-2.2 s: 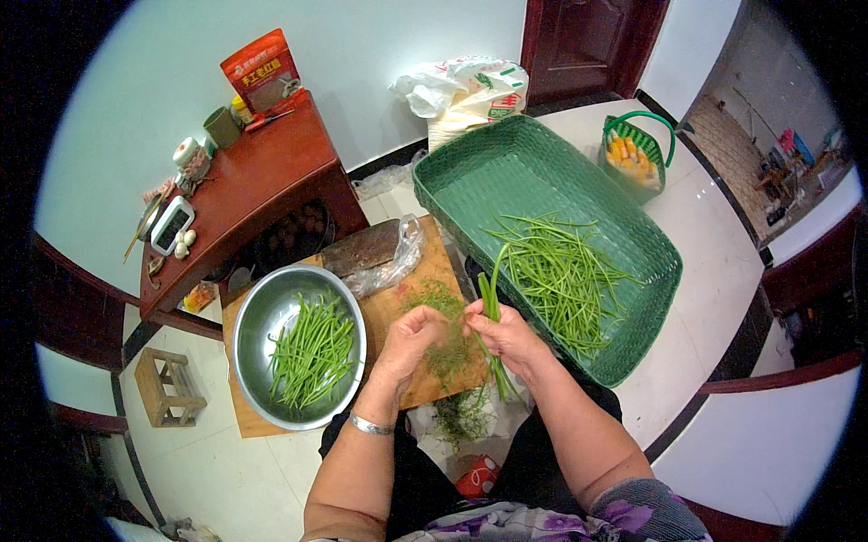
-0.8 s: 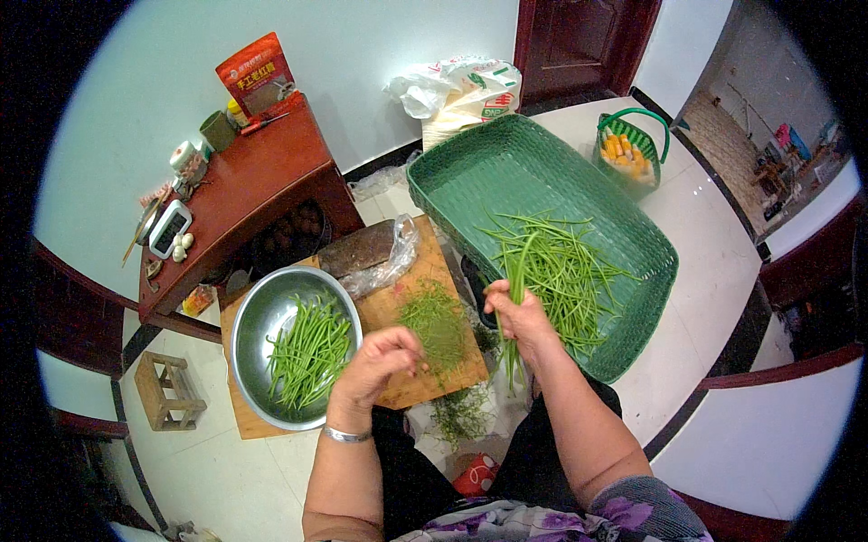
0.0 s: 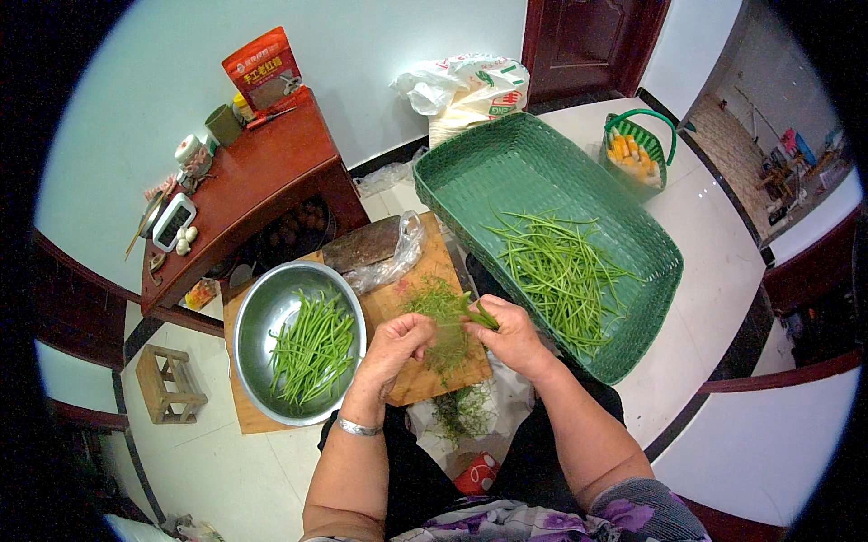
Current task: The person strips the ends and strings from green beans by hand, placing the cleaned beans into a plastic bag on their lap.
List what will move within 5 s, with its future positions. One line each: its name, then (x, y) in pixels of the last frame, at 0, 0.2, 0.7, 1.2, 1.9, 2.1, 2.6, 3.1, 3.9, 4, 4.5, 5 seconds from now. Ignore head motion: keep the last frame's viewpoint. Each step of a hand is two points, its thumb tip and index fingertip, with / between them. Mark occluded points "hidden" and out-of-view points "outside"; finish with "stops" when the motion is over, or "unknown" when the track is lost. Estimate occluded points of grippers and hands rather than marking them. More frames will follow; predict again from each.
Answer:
bunch of green beans: (487, 320) (486, 322) (481, 316) (489, 326) (511, 314) (518, 310) (538, 310) (495, 327) (511, 323) (517, 319) (537, 311) (521, 320)
left hand: (432, 325)/(435, 331) (435, 331)/(436, 336) (433, 329)/(436, 328) (444, 328)/(445, 332) (428, 335)/(429, 337) (423, 351)/(421, 357) (381, 379)/(386, 382) (446, 328)/(444, 322) (442, 334)/(441, 333) (435, 338)/(432, 338) (391, 361)/(388, 364) (454, 364)/(454, 338)
right hand: (470, 331)/(466, 311) (470, 327)/(472, 315) (462, 334)/(465, 328) (460, 330)/(463, 326) (499, 290)/(500, 287) (512, 283)/(512, 282) (540, 278)/(542, 276) (477, 310)/(475, 308) (496, 295)/(492, 293) (506, 289)/(502, 287) (538, 278)/(538, 277) (514, 285)/(511, 284)

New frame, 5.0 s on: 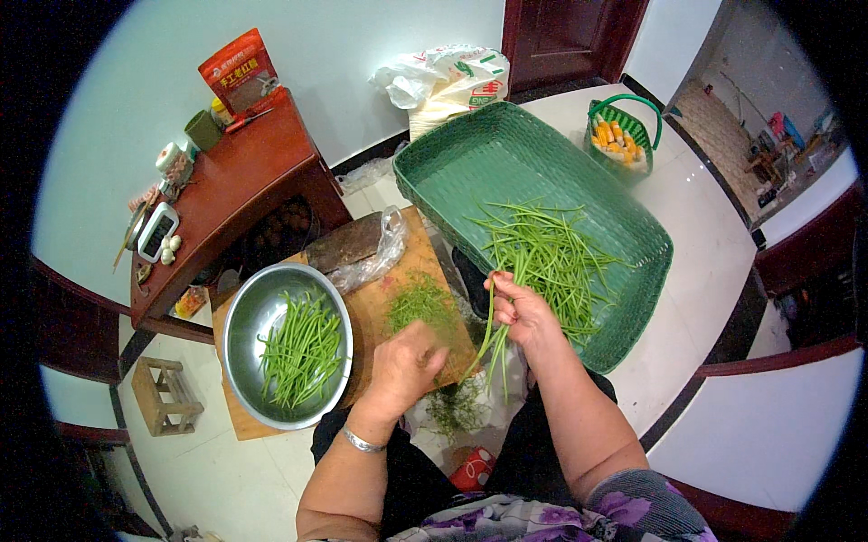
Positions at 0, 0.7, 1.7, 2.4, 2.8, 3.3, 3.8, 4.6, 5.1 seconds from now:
bunch of green beans: (507, 312) (478, 318) (485, 315) (472, 314) (469, 310) (470, 310) (457, 322) (453, 327) (449, 324)
single green bean piece: hidden (381, 320) (376, 311) (385, 318) (388, 321) (389, 322) (390, 324) (402, 323) (400, 320)
left hand: (441, 360)/(439, 334) (399, 309)/(412, 301) (401, 305)/(406, 299) (415, 309)/(418, 302) (413, 309)/(417, 308) (412, 311)/(415, 312) (414, 319)/(418, 319) stops
right hand: (499, 276)/(496, 276) (461, 297)/(456, 309) (471, 290)/(468, 298) (446, 309)/(446, 305) (446, 316)/(446, 313) (449, 319)/(453, 313) (465, 325)/(458, 314) (475, 330)/(456, 320) (463, 325)/(459, 319)

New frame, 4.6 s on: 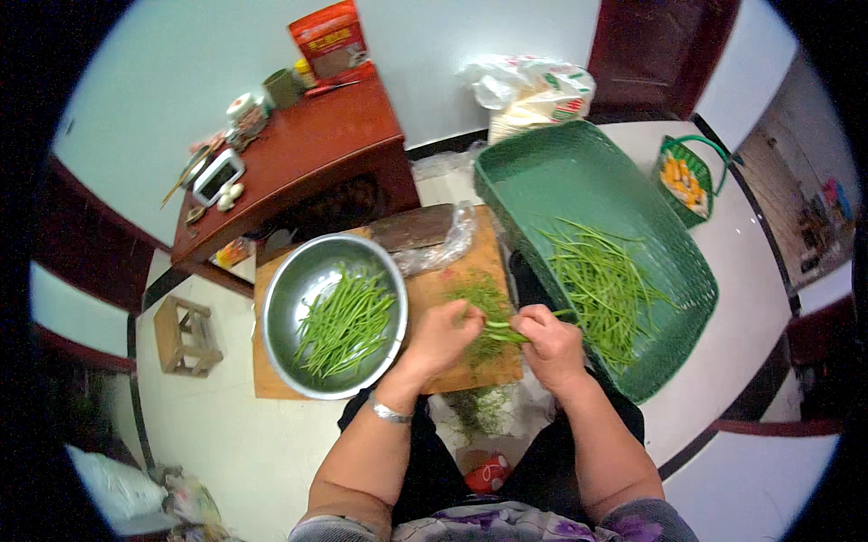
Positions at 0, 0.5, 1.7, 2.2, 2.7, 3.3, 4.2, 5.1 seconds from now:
bunch of green beans: (513, 331) (510, 327) (537, 324) (547, 330) (545, 330) (533, 325) (531, 338) (534, 336)
right hand: (533, 337)/(519, 325) (523, 330)/(521, 324) (507, 321)/(517, 315) (539, 304)/(539, 303) (524, 319)/(526, 317) (510, 333)/(513, 329) (511, 325)/(508, 323) (519, 318)/(512, 320)

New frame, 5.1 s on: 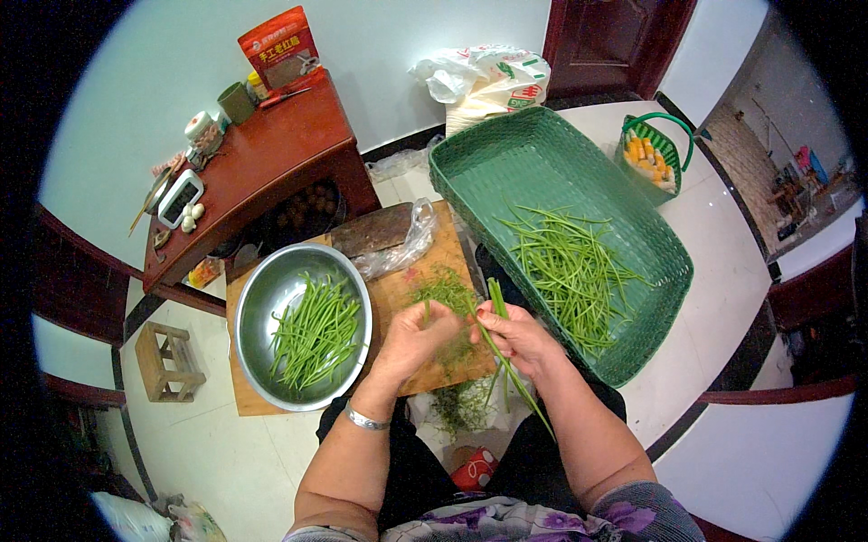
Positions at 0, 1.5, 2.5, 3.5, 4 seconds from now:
bunch of green beans: (500, 329) (492, 322) (522, 330) (521, 314) (501, 314)
single green bean piece: (427, 316) (422, 315) (434, 320) (462, 348) (422, 318)
left hand: (452, 317)/(453, 322) (450, 319)/(451, 318) (459, 332)/(464, 323) (494, 348)/(496, 346) (459, 314)/(458, 309)
right hand: (482, 312)/(476, 314) (473, 333)/(478, 326) (513, 290)/(505, 295) (503, 292)/(499, 290) (476, 323)/(481, 320)

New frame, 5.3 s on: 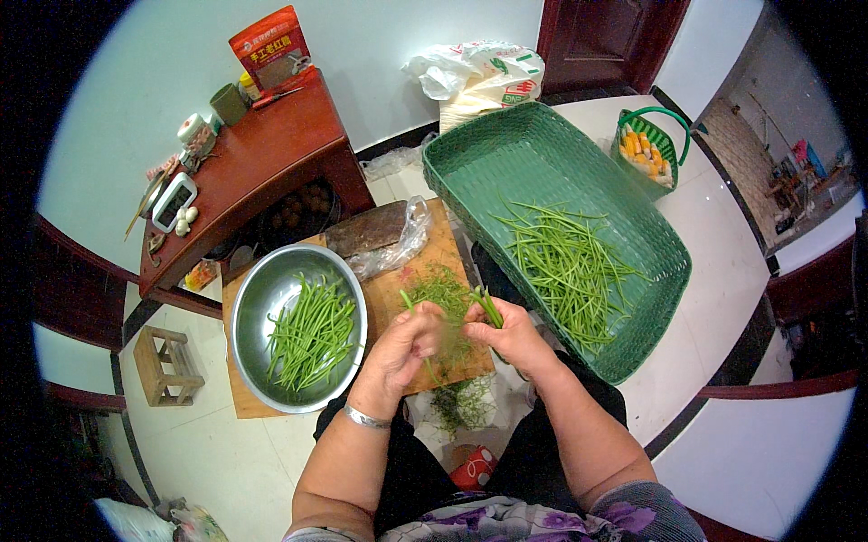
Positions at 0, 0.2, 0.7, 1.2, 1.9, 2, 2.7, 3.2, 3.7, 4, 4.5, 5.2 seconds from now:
bunch of green beans: (492, 314) (493, 316) (505, 325) (518, 320) (505, 318) (503, 318) (495, 318) (496, 317) (509, 326) (516, 320) (530, 315) (500, 317)
single green bean piece: (412, 314) (415, 314) (422, 316) (410, 322) (403, 318) (405, 318) (417, 330) (412, 325) (424, 325) (413, 324) (389, 347) (404, 320)
left hand: (435, 319)/(436, 314) (442, 322)/(444, 316) (451, 319)/(452, 315) (435, 327)/(435, 322) (436, 321)/(434, 317) (439, 319)/(436, 315) (437, 328)/(435, 330) (437, 325)/(439, 324) (449, 330)/(451, 331) (442, 330)/(442, 331) (428, 361)/(426, 364) (436, 318)/(439, 319)
right hand: (466, 328)/(470, 321) (467, 330)/(469, 324) (485, 309)/(485, 307) (505, 292)/(503, 291) (481, 318)/(480, 318) (479, 323)/(478, 323) (480, 332)/(479, 328) (476, 336)/(477, 329) (489, 310)/(488, 305) (500, 298)/(495, 295) (517, 288)/(512, 285) (478, 332)/(476, 325)

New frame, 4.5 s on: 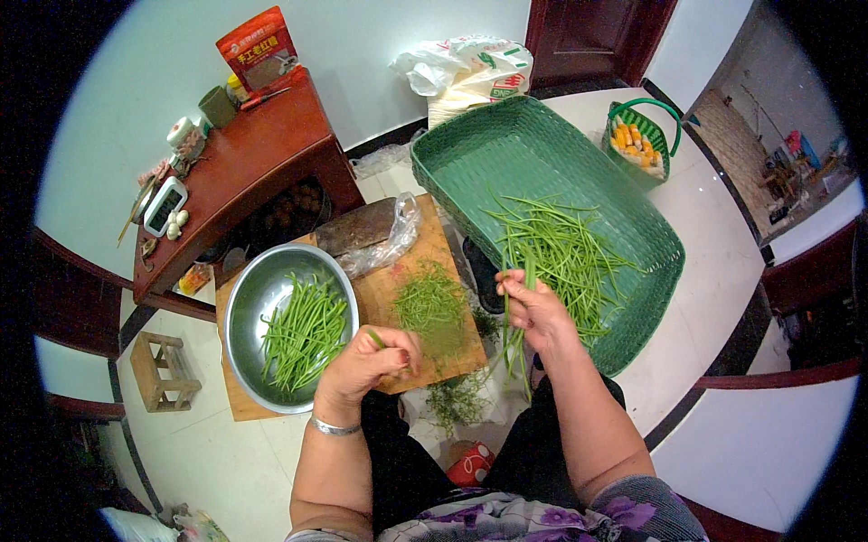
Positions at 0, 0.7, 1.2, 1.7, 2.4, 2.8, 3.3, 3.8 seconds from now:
bunch of green beans: (522, 309) (492, 311) (488, 312) (489, 312) (495, 318) (501, 322) (510, 318) (509, 314)
single green bean piece: (380, 343) (395, 316) (400, 319) (405, 319) (418, 319) (409, 321) (380, 318) (390, 317)
left hand: (419, 357)/(417, 360) (427, 313)/(430, 314) (429, 320)/(431, 323) (429, 325)/(433, 325) (445, 326)/(447, 327) (437, 322)/(438, 324) (403, 324)/(406, 324) (425, 317)/(422, 318)
right hand: (509, 281)/(504, 278) (470, 327)/(468, 320) (472, 329)/(469, 321) (472, 327)/(470, 320) (470, 317)/(472, 312) (481, 305)/(478, 301) (493, 294)/(490, 292) (484, 303)/(483, 298)

